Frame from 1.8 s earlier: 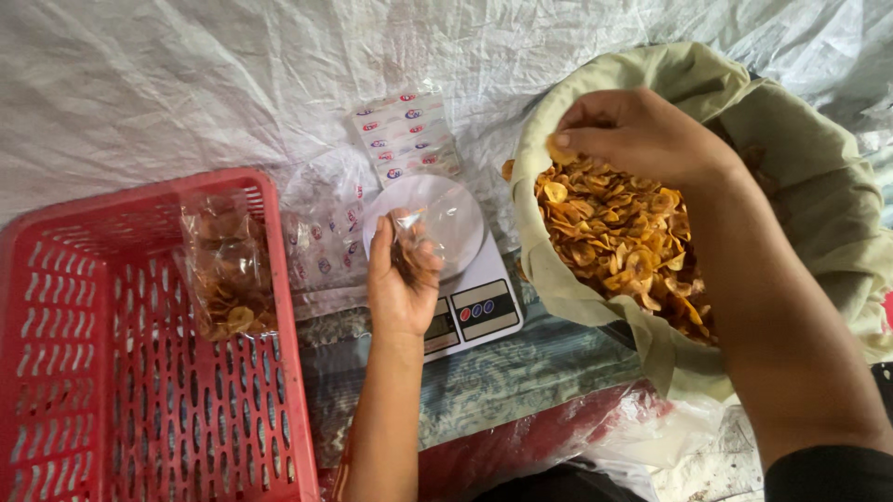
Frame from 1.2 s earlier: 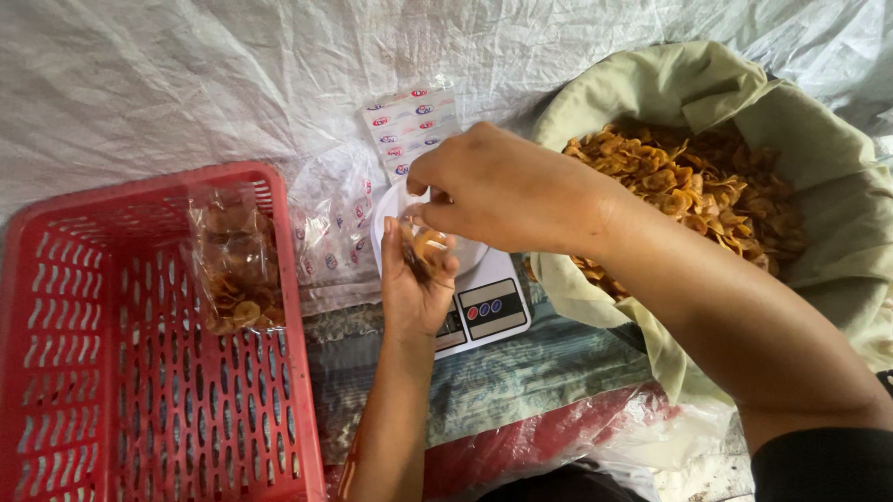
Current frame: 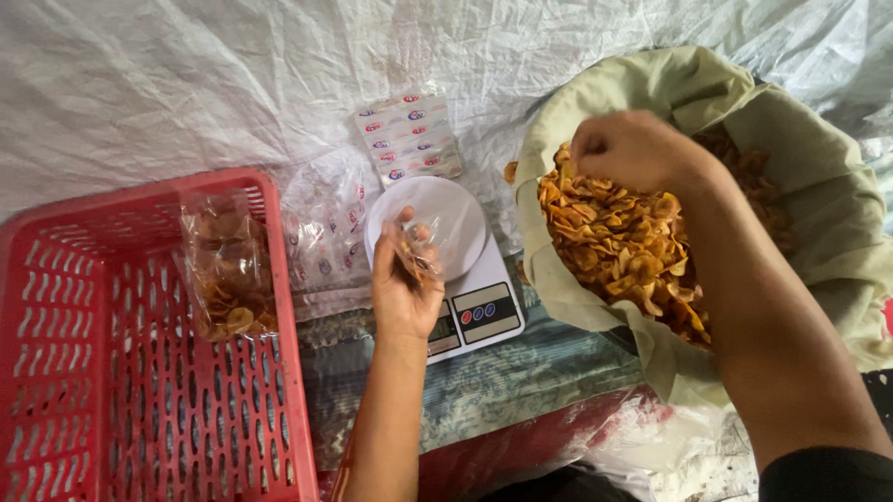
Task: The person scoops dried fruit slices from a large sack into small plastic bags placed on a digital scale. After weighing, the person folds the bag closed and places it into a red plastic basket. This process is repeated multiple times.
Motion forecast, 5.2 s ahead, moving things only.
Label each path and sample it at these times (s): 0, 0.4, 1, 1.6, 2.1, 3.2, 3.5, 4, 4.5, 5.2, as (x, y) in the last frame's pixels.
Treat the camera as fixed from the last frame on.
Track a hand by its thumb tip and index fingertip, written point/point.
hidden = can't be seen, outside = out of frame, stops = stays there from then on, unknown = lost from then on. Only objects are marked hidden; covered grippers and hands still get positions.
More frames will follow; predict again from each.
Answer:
yellow dried fruit slice: hidden (440, 192) (405, 238) stops
right hand: (574, 164)/(574, 159) (469, 185)/(459, 173) (493, 175)/(469, 165) (578, 167)/(567, 140) (567, 165)/(566, 148) (551, 185)/(560, 168) (546, 202)/(553, 183) (564, 226)/(560, 168) (580, 179)/(573, 159) (607, 190)/(612, 185)

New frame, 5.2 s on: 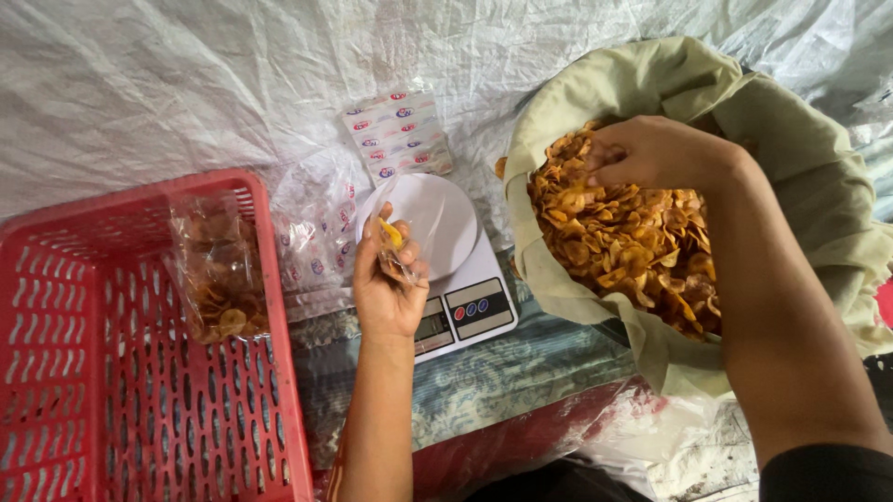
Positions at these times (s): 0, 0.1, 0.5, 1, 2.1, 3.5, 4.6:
small clear plastic bag: (398, 247) (398, 248) (398, 248) (396, 245) (411, 247) (375, 245) (384, 247)
left hand: (365, 236)/(385, 208) (367, 235)/(385, 207) (366, 233)/(385, 207) (362, 235)/(382, 208) (372, 229)/(391, 211) (335, 227)/(355, 198) (352, 227)/(375, 206)
right hand: (593, 182)/(598, 177) (595, 174)/(589, 170) (576, 205)/(570, 185) (594, 183)/(575, 159) (464, 211)/(451, 182) (531, 149)/(529, 130) (598, 149)/(591, 135)

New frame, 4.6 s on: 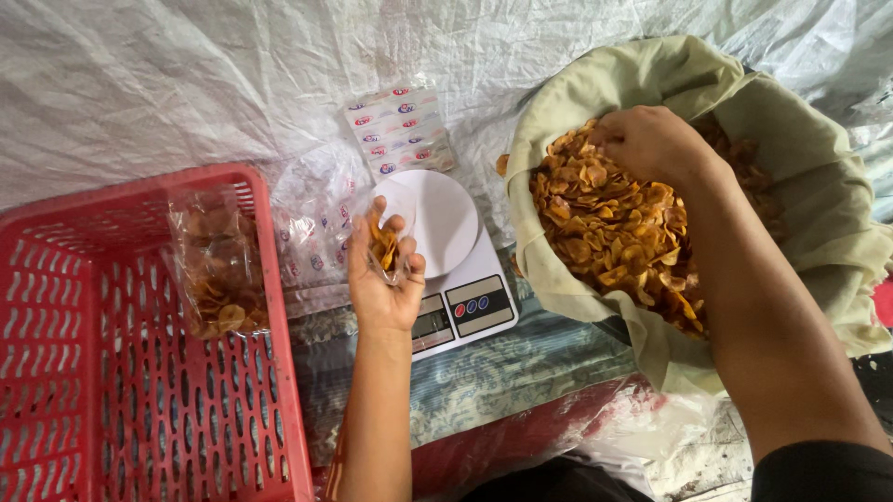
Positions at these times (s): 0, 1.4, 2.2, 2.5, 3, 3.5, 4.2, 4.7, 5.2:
small clear plastic bag: (386, 244) (387, 243) (388, 243) (386, 242) (386, 242) (398, 242) (416, 248) (397, 236) (398, 239)
dried fruit slice: hidden hidden hidden hidden hidden (573, 105) (420, 237) hidden hidden
left hand: (355, 223)/(378, 202) (356, 225)/(377, 205) (357, 224)/(377, 206) (355, 224)/(375, 205) (355, 224)/(375, 205) (362, 224)/(388, 205) (377, 221)/(402, 207) (359, 228)/(383, 202) (372, 228)/(385, 201)
right hand: (601, 148)/(594, 135) (607, 149)/(600, 137) (598, 140)/(584, 130) (604, 152)/(592, 135) (615, 124)/(616, 113) (590, 107)/(588, 98) (406, 216)/(420, 207) (515, 130)/(518, 113) (596, 175)/(593, 165)

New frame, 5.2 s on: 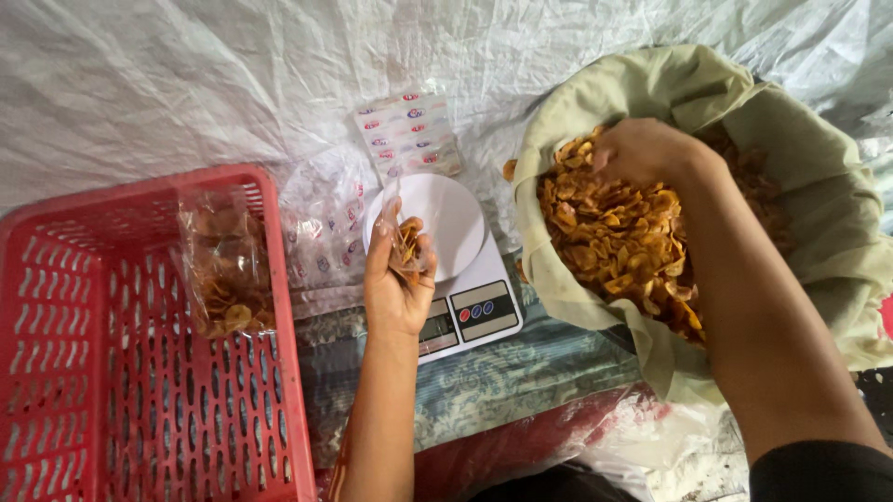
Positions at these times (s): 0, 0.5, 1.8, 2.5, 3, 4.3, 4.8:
small clear plastic bag: (405, 240) (403, 239) (399, 242) (402, 240) (410, 246) (362, 233) (393, 239)
left hand: (379, 228)/(392, 202) (377, 229)/(391, 204) (371, 229)/(386, 207) (375, 229)/(391, 208) (376, 229)/(395, 211) (325, 233)/(354, 199) (364, 230)/(385, 204)
right hand: (603, 179)/(600, 169) (606, 149)/(611, 144) (630, 145)/(620, 132) (597, 149)/(594, 137) (530, 144)/(519, 125) (616, 116)/(620, 117) (617, 143)/(622, 141)

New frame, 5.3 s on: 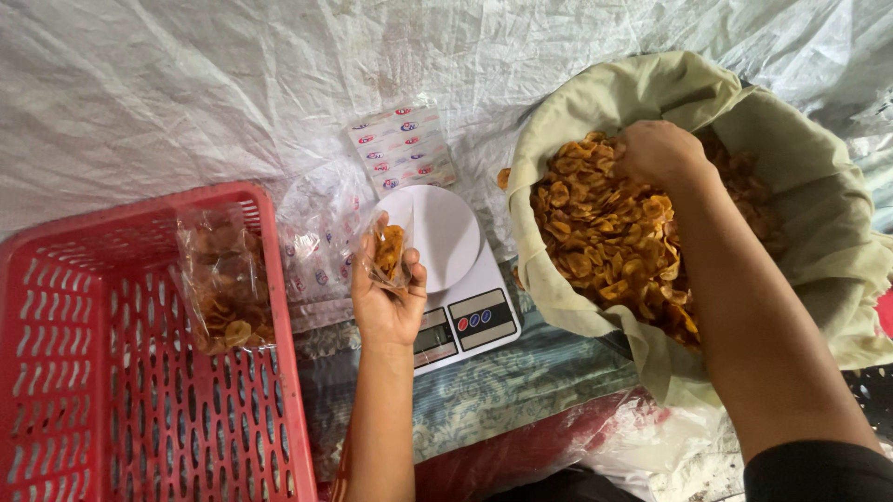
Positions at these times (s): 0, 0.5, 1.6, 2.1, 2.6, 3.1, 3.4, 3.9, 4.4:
small clear plastic bag: (391, 251) (416, 258) (405, 257) (405, 257) (404, 255) (407, 252) (390, 245) (393, 181) (400, 210)
yellow dried fruit slice: hidden (447, 199) (395, 251) (395, 250) (393, 250) (396, 231) hidden hidden hidden
dried fruit slice: hidden hidden hidden hidden (591, 172) (489, 191) (435, 245) (409, 225) hidden
left hand: (360, 243)/(380, 217) (383, 240)/(404, 218) (371, 241)/(402, 222) (374, 241)/(403, 221) (372, 240)/(402, 219) (380, 236)/(394, 222) (377, 237)/(370, 223) (340, 244)/(351, 218) (362, 243)/(344, 221)
right hand: (617, 170)/(624, 160) (475, 195)/(465, 189) (563, 164)/(564, 166) (589, 156)/(585, 152) (590, 162)/(581, 161) (507, 184)/(499, 175) (443, 249)/(436, 246) (422, 223)/(411, 213) (420, 207)/(412, 195)

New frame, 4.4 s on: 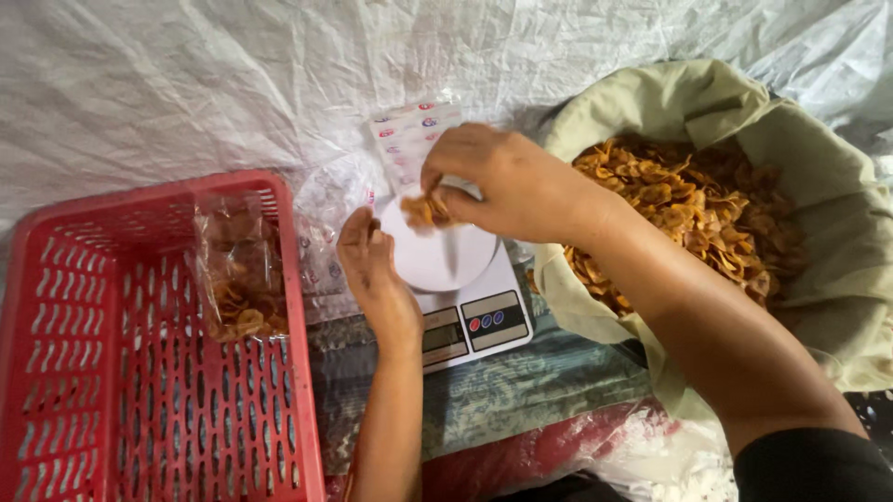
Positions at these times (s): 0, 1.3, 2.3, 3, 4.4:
small clear plastic bag: (424, 204) (428, 236) (419, 232) (417, 224) (444, 225)
left hand: (381, 236)/(364, 213) (402, 235)/(407, 217) (391, 235)/(402, 215) (396, 231)/(400, 209) (474, 206)/(486, 185)
right hand: (445, 201)/(438, 189) (437, 224)/(425, 217) (432, 249)/(413, 201) (431, 247)/(414, 201) (584, 131)/(576, 95)

